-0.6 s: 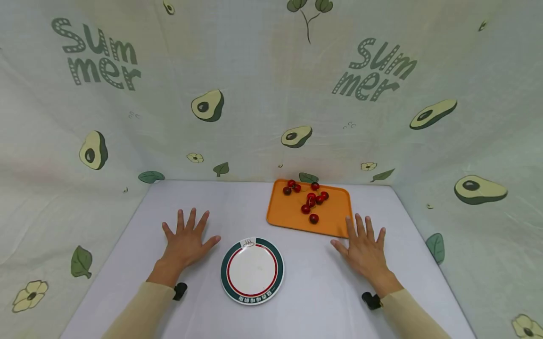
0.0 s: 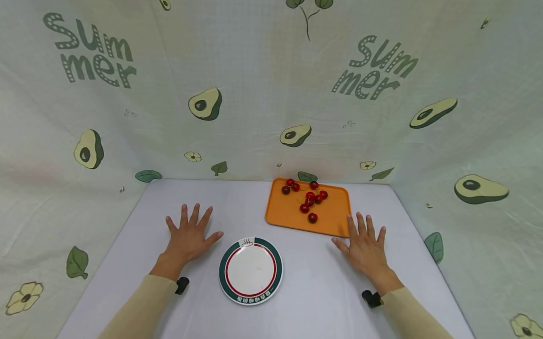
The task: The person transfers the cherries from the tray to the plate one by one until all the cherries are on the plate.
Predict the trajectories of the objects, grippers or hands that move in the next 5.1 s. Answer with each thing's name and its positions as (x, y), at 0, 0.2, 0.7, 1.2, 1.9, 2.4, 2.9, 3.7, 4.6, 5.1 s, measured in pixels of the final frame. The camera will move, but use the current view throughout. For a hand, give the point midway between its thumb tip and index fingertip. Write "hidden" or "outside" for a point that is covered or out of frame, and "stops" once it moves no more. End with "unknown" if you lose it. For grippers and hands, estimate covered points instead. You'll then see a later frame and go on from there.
orange tray: (308, 207) (308, 207) (308, 207) (309, 207) (283, 207) (264, 209) (261, 213) stops
right hand: (345, 230) (347, 230) (350, 229) (351, 232) (324, 230) (305, 230) (302, 236) (303, 237) unknown

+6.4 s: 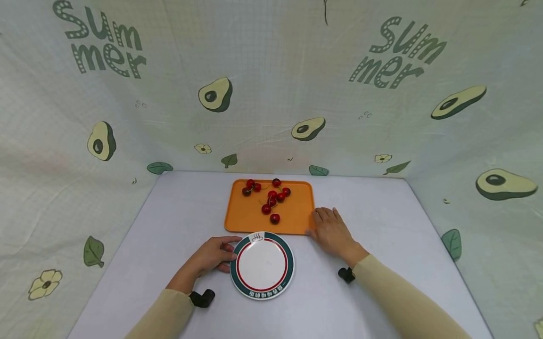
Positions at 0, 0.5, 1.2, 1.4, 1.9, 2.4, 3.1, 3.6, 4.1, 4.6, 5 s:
red cherry: (275, 218) (275, 218) (275, 218) (275, 218) (275, 218) (278, 216) (281, 215) (275, 225) (262, 241) (255, 251) (250, 254)
right hand: (312, 224) (292, 207) (274, 213) (276, 212) (282, 214) (289, 216) (293, 218) (288, 229) (274, 243) (266, 251) (262, 255)

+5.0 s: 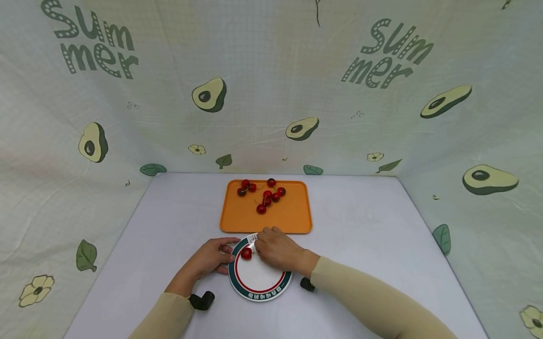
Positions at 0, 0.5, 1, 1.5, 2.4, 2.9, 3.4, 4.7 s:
right hand: (257, 255) (258, 256) (258, 255) (270, 228) (270, 207) stops

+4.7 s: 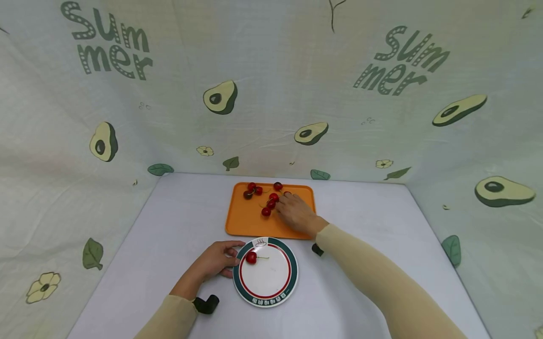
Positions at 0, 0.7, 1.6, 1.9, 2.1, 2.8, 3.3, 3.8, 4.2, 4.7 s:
red cherry: (266, 212) (265, 225) (261, 244) stops
right hand: (278, 214) (279, 231) (274, 251) (272, 253) (272, 253) (271, 253) (277, 242) (285, 232) (288, 228) (287, 211)

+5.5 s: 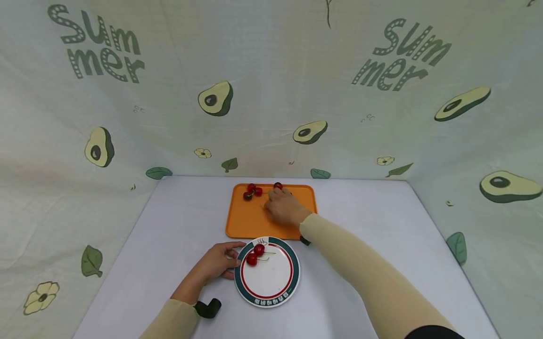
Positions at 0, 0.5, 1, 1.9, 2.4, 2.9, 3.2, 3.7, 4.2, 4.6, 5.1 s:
red cherry: (276, 207) (278, 207) (279, 208) (277, 209) (277, 209) (270, 223) (262, 237) (248, 269) stops
right hand: (268, 212) (287, 219) (292, 215) (289, 213) (289, 213) (284, 227) (275, 242) (260, 272) (259, 274) (260, 272) (281, 225)

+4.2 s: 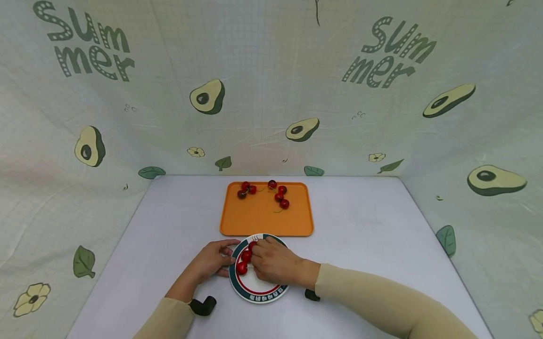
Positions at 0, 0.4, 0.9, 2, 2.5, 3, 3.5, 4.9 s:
right hand: (253, 271) (254, 269) (275, 223) (296, 221) (300, 210) (297, 211) stops

